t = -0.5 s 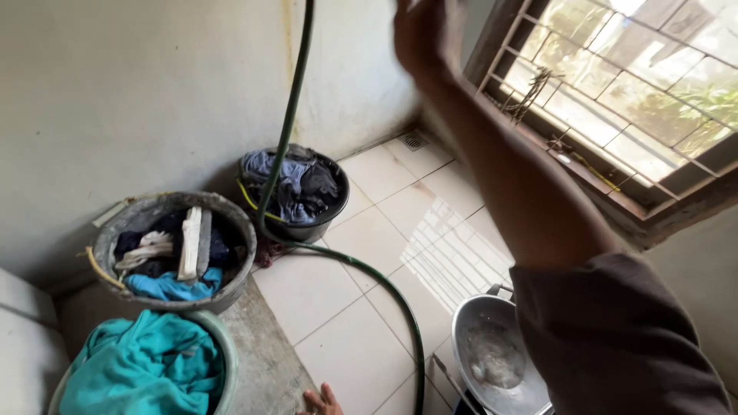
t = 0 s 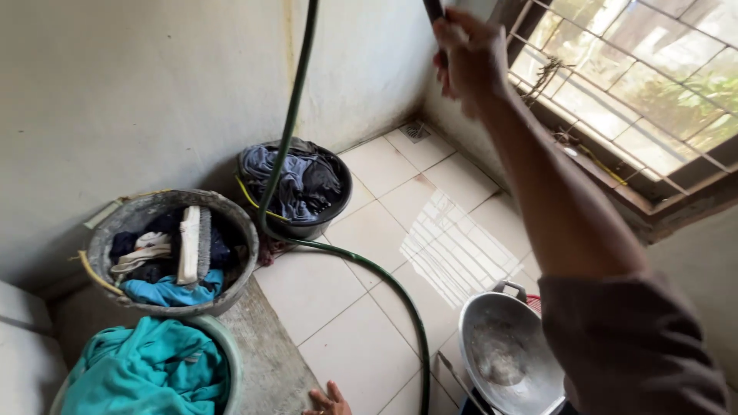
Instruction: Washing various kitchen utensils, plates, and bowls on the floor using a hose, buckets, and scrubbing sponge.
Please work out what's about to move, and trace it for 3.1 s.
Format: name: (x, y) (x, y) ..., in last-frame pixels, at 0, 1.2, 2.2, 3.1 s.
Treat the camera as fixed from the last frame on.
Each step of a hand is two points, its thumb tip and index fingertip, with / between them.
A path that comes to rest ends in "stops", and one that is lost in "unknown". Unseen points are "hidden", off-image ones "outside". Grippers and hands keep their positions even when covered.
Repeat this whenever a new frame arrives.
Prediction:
metal skimmer with dark handle: (435, 12) outside outside outside
green garden hose: (363, 263) outside (453, 409) hidden
left hand: (333, 401)/(326, 380) outside outside unknown
right hand: (443, 33)/(442, 13) outside outside outside

